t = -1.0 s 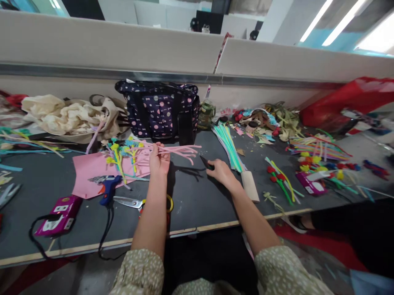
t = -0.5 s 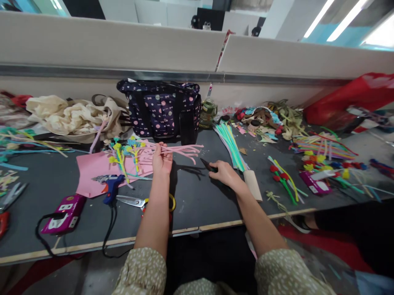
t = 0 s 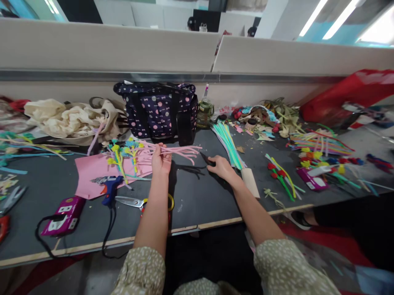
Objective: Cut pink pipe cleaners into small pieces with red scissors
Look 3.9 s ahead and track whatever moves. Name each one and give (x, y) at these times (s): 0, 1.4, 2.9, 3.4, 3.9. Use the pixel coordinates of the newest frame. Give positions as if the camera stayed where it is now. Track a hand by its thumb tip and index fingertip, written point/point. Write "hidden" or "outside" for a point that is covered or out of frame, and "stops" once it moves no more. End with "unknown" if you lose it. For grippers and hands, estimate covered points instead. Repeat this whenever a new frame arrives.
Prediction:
bunch of pink pipe cleaners: (169, 151) (167, 149) (167, 151) (171, 150) (184, 152)
dark green-handled pliers: (214, 165) (214, 156) (222, 161) stops
left hand: (157, 143)/(160, 145) (154, 143)/(157, 145) (156, 145)/(159, 145) (159, 144)/(162, 145) (180, 147)/(180, 149)
right hand: (208, 167)/(206, 161) (211, 159)/(208, 152) (213, 136)/(210, 137) (196, 146)/(197, 145) (200, 144)/(195, 147)

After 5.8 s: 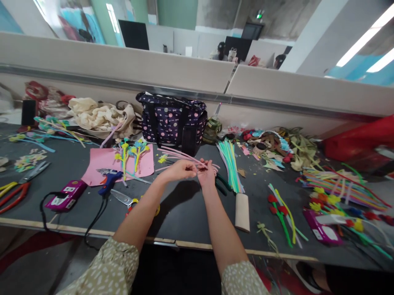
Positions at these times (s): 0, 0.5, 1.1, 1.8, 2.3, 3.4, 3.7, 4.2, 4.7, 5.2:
bunch of pink pipe cleaners: (186, 161) (183, 165) (174, 169) (168, 162) (175, 167) (189, 152) (181, 161) (179, 162) stops
left hand: (198, 175)/(198, 175) (210, 163)/(214, 158) (183, 169)/(183, 170) (172, 161)/(172, 164) (180, 168)/(179, 170) (181, 171)/(182, 171) (177, 162)/(177, 160) (165, 154)/(168, 158) (161, 152)/(164, 158) (151, 151)/(150, 155)
right hand: (209, 157)/(205, 164) (203, 158)/(199, 164) (205, 156)/(201, 164) (198, 161)/(199, 162) (192, 162)/(190, 161) (213, 157)/(213, 158) (197, 160)/(196, 160) (204, 157)/(200, 162) (207, 157)/(204, 162) (201, 160)/(200, 163)

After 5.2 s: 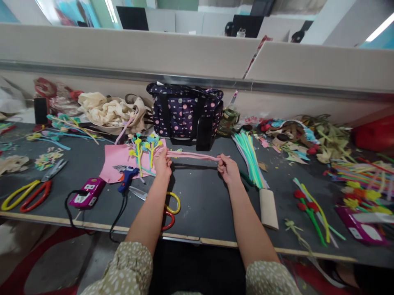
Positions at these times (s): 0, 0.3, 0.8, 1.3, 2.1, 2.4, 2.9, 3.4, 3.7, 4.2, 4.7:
bunch of pink pipe cleaners: (195, 156) (194, 160) (194, 163) (194, 166) (199, 167) (196, 169) (197, 168) (194, 168) (197, 163) (203, 147) (210, 142)
left hand: (167, 146)/(166, 150) (154, 146)/(153, 150) (184, 153)/(185, 148) (180, 153)/(184, 149) (200, 167)/(200, 166) (196, 167)/(198, 168) (197, 168)/(199, 168) (197, 167)/(198, 170) (202, 166)/(204, 159) (192, 172)/(187, 173) (181, 159)/(182, 158)
right hand: (221, 154)/(219, 157) (217, 157)/(216, 160) (214, 164)/(213, 167) (217, 161)/(216, 163) (213, 158)/(211, 162) (197, 167)/(194, 167) (206, 161)/(203, 161) (201, 169)/(200, 168) (207, 165)/(202, 164) (216, 161)/(211, 158) (218, 160)/(214, 158)

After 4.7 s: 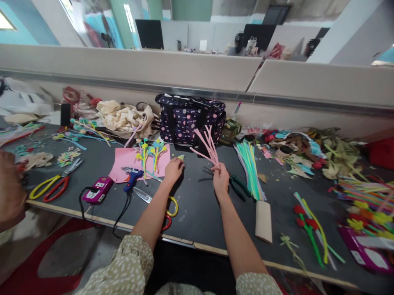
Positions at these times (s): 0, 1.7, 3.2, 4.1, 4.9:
bunch of pink pipe cleaners: (210, 151) (207, 151) (200, 176) stops
small clump of yellow scraps: (181, 158) (177, 160) (194, 161) (205, 169) hidden
left hand: (183, 165)/(183, 164) (176, 161)/(180, 158) (199, 160)/(194, 159) (204, 166)/(205, 165) (198, 171)/(197, 173)
right hand: (217, 168)/(213, 166) (215, 167)/(211, 166) (202, 172)/(204, 158) (209, 166)/(206, 166) (219, 160)/(218, 156)

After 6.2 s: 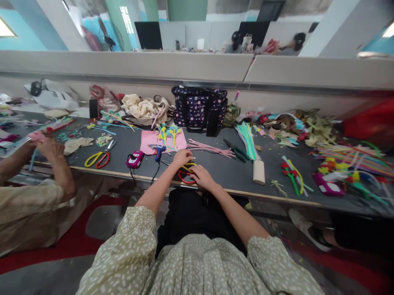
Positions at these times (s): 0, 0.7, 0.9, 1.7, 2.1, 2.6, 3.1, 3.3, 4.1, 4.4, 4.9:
left hand: (193, 159)/(192, 157) (205, 155)/(204, 157) (204, 155)/(204, 153) (202, 160)/(204, 160) stops
right hand: (191, 175)/(188, 172) (204, 158)/(201, 159) (211, 149)/(208, 150) (217, 140)/(213, 142) (211, 147)/(209, 147) (215, 140)/(215, 140) (235, 130)/(233, 128) (232, 131)/(230, 129) (215, 145)/(212, 143) (207, 147)/(203, 145) (199, 152)/(198, 148)

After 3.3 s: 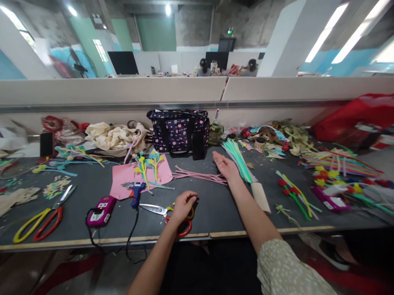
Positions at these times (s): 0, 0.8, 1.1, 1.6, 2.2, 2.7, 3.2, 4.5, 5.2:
bunch of pink pipe cleaners: (201, 175) (205, 171) (199, 176) (196, 181) (196, 183) (196, 183) (198, 182) (187, 176) (184, 171)
scissors with one red and one yellow handle: (165, 212) (165, 212) (165, 212) (165, 212) (167, 215) (183, 211) (222, 160) (224, 164) (224, 166)
left hand: (195, 197)/(198, 196) (195, 199)/(198, 197) (195, 199)/(199, 198) (196, 199)/(199, 198) (169, 191)/(171, 189) (161, 186)/(161, 184) (200, 184)/(201, 181) (187, 175)/(188, 177) (187, 172)/(187, 170)
right hand: (222, 155)/(219, 153) (206, 173)/(202, 170) (198, 178)/(192, 175) (189, 184)/(186, 179) (182, 226)/(177, 219) (197, 222)/(189, 209) (220, 170)/(217, 163) (224, 172)/(218, 164) (221, 172)/(217, 166)

